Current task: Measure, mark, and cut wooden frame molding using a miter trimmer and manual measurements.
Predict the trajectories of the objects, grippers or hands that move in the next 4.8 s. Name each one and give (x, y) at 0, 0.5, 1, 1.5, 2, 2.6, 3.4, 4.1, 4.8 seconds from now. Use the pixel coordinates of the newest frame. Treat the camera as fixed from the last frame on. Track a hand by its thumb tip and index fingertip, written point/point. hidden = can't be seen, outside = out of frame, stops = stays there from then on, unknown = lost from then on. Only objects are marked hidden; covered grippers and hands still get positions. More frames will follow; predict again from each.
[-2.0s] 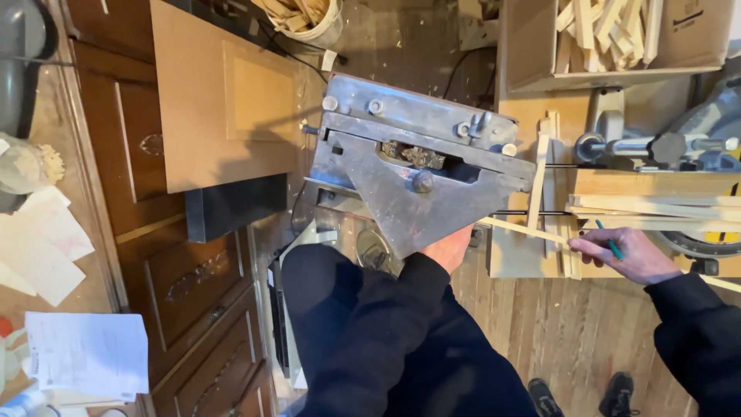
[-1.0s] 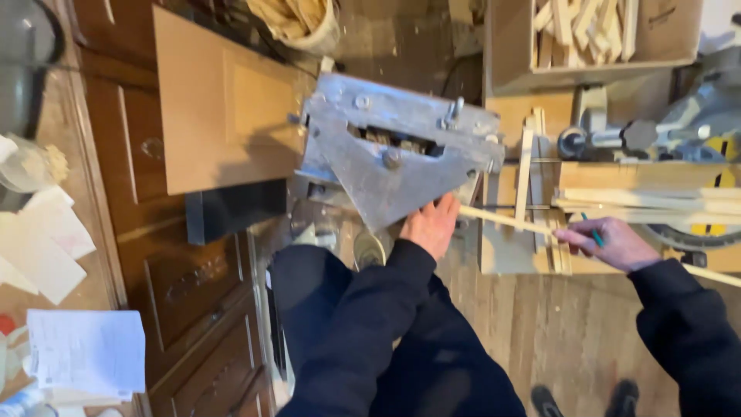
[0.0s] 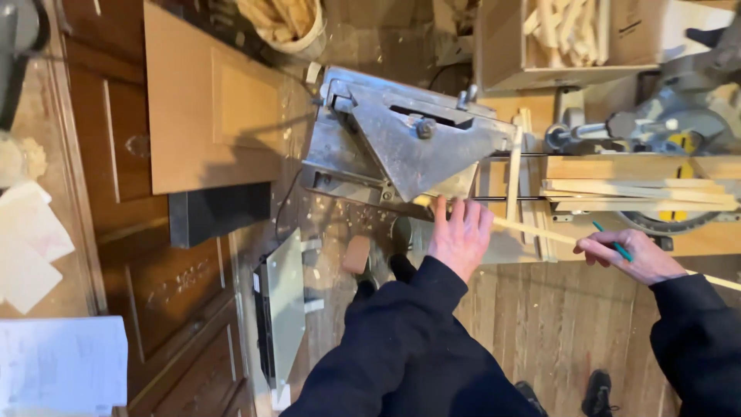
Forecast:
long wooden molding strip: (573, 242) (628, 305) (664, 403) (627, 396) (615, 331) (633, 335) outside outside outside
short wooden template piece: (514, 174) (514, 174) (514, 174) (514, 174) (524, 165) (538, 158) outside (550, 388) outside
green pencil: (615, 243) (652, 283) (597, 325) (543, 346) (541, 208) (563, 192) outside outside outside
left hand: (471, 220)/(472, 202) (521, 294)/(539, 264) (471, 377)/(504, 366) (359, 369)/(352, 334) (326, 317)/(343, 300) (322, 321)/(356, 321) outside outside outside
right hand: (585, 246)/(582, 252) (621, 280)/(604, 290) (569, 329)/(549, 321) (510, 360)/(498, 351) (520, 215)/(529, 203) (541, 189)/(551, 186) outside outside outside

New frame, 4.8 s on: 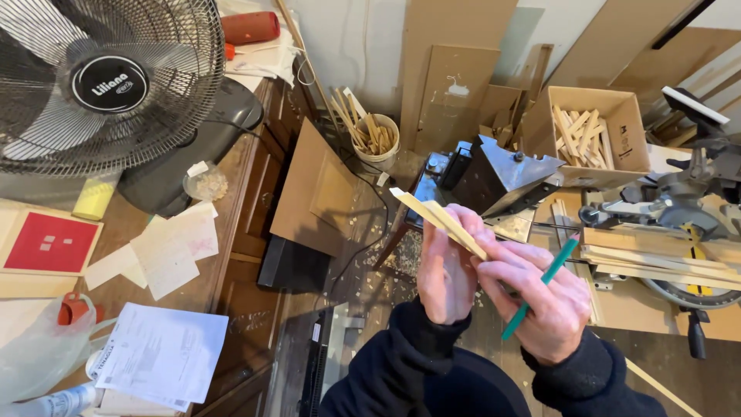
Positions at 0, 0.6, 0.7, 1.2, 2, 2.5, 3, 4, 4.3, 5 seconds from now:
long wooden molding strip: (521, 290) (444, 243) (441, 244) (431, 255) (427, 258) (427, 259) (429, 261) (427, 258) (493, 314) (438, 271)
short wooden template piece: (457, 232) (447, 250) (446, 255) (439, 278) (436, 280) (437, 284) (437, 286) (423, 277) (429, 288) (410, 271)
green pencil: (541, 287) (537, 314) (539, 322) (544, 342) (540, 342) (542, 344) (540, 348) (531, 337) (499, 276) (456, 249)
left hand: (435, 229)/(456, 228) (439, 255)/(459, 252) (441, 257)/(460, 257) (436, 272)/(458, 276) (437, 279)/(457, 281) (436, 281)/(457, 285) (434, 285)/(457, 288) (437, 302)/(462, 271) (443, 301)/(460, 271) unknown
right hand: (483, 269)/(491, 263) (482, 292)/(481, 280) (480, 294)/(482, 284) (482, 311)/(482, 303) (482, 316)/(479, 307) (478, 322)/(480, 307) (477, 323)/(481, 307) (473, 326)/(476, 307) (435, 303)/(433, 239) (405, 287)/(397, 242)

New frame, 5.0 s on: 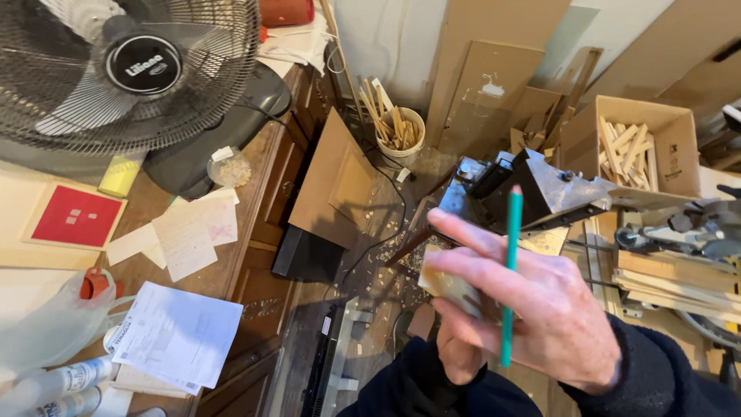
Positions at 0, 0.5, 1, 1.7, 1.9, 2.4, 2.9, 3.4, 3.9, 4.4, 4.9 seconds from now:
long wooden molding strip: (471, 286) (438, 255) (434, 255) (580, 373) (579, 373) (584, 356) (676, 375) (685, 381) outside (694, 391) (708, 409)
short wooden template piece: (461, 297) (468, 299) (468, 298) (491, 327) (491, 327) (487, 310) (475, 286) (481, 290) (477, 305) (462, 301) (459, 297)
green pencil: (511, 276) (512, 279) (517, 275) (485, 227) (486, 228) (542, 225) (596, 353) (599, 362) (585, 344) (581, 346) (658, 400)
right hand: (448, 309)/(446, 262) (458, 308)/(453, 268) (466, 310)/(454, 269) (453, 280)/(422, 253) (454, 280)/(430, 258) (494, 283)/(464, 226) (536, 332)/(561, 310) (539, 335)/(566, 318) (527, 361)/(528, 321) (532, 354)/(534, 320) (624, 398)/(601, 345)

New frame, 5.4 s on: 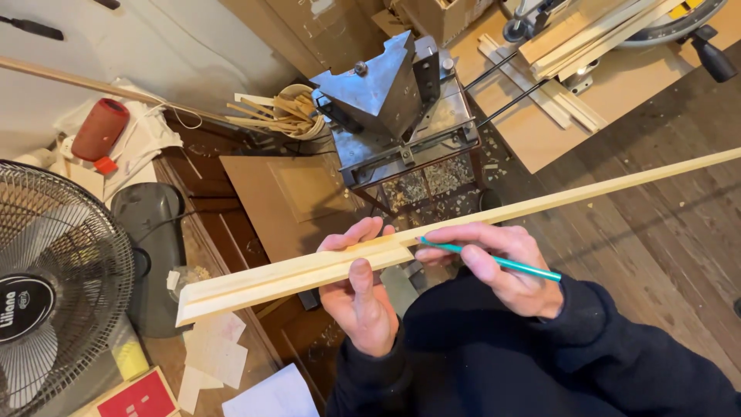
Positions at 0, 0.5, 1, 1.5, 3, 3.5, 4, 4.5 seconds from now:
long wooden molding strip: (544, 203) (541, 203) (548, 203) (554, 204) (577, 178) (555, 156) (471, 189) (486, 186)
short wooden template piece: (295, 285) (292, 289) (290, 294) (289, 298) (527, 90) (506, 83) (487, 88) (487, 88)
green pencil: (489, 258) (483, 258) (479, 261) (485, 265) (583, 107) (553, 100) (595, 158) (589, 158)
left hand: (360, 257)/(345, 232) (363, 261)/(344, 232) (364, 267)/(345, 234) (363, 272)/(345, 240) (310, 244)/(331, 214) (287, 230)/(315, 211) (290, 221)/(305, 205) (251, 209)/(233, 207)
right hand: (466, 251)/(434, 235) (457, 254)/(438, 241) (452, 259)/(435, 246) (455, 262)/(439, 249) (554, 124)/(568, 116) (530, 121)/(545, 110) (579, 176)/(584, 168) (567, 169)/(578, 167)

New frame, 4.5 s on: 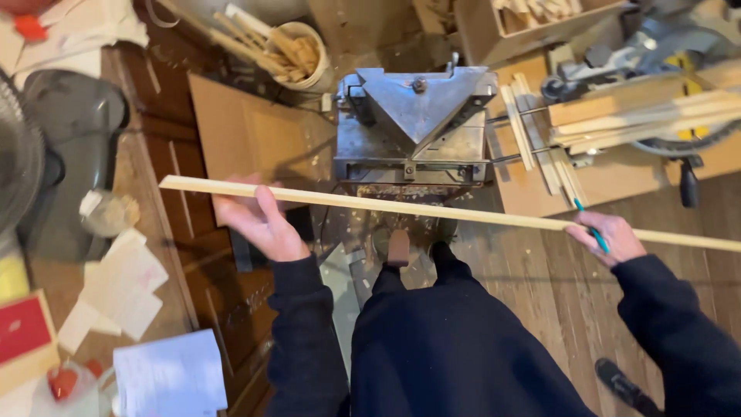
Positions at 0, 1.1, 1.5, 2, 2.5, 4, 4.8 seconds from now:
long wooden molding strip: (486, 218) (505, 159) (508, 160) (526, 148) (531, 135) (516, 132) (519, 135)
green pencil: (592, 226) (656, 167) (645, 160) (630, 143) (491, 190) (479, 158) (478, 154)
left hand: (260, 191)/(234, 179) (340, 161)/(348, 150) (360, 171)/(359, 159) (358, 165)/(358, 156) (366, 157)/(369, 145) (362, 157)/(365, 145) (363, 162)/(367, 152)
right hand: (569, 229)/(577, 229) (618, 168)/(633, 176) (611, 165)/(626, 168) (601, 147)/(601, 153) (491, 173)/(489, 158) (457, 167)/(462, 148) (451, 164)/(460, 154)

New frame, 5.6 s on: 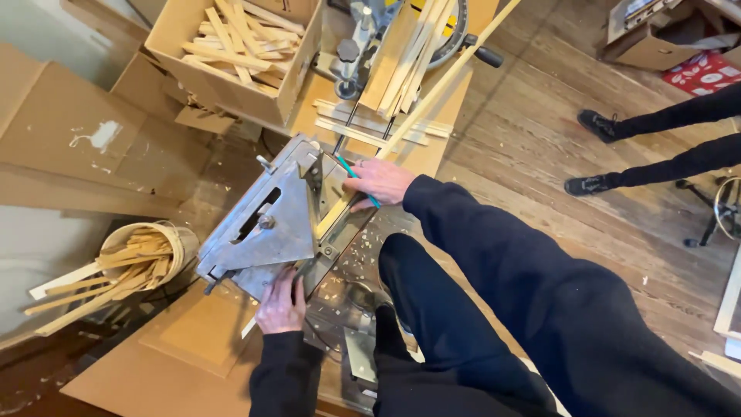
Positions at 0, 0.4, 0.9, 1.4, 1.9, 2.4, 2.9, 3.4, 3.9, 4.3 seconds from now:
long wooden molding strip: (403, 130) (400, 139) (422, 122) (419, 106) (450, 88) (439, 78) (439, 84) (442, 78) stops
green pencil: (358, 181) (350, 186) (349, 184) (342, 172) (393, 134) (393, 121) (398, 138) (504, 294) (519, 268) (506, 275)
short mitered molding piece: hidden hidden hidden hidden (282, 283) (281, 279) (273, 290) (289, 271) (285, 273) (286, 265)
left hand: (297, 277)/(291, 269) (298, 290)/(292, 283) (293, 290)/(287, 282) (288, 287)/(281, 278) (286, 287)/(280, 279) (289, 278)/(284, 272) (286, 288)/(280, 280) (288, 277)/(280, 268) (293, 275)/(285, 267) (287, 272)/(279, 266)
right hand: (352, 212)/(349, 187) (357, 219)/(342, 201) (356, 210)/(347, 201) (351, 187)/(350, 184) (390, 156)/(384, 151) (389, 142)/(380, 128) (387, 156)/(377, 143) (488, 296)/(496, 295) (503, 280)/(513, 279) (494, 273)/(492, 280)

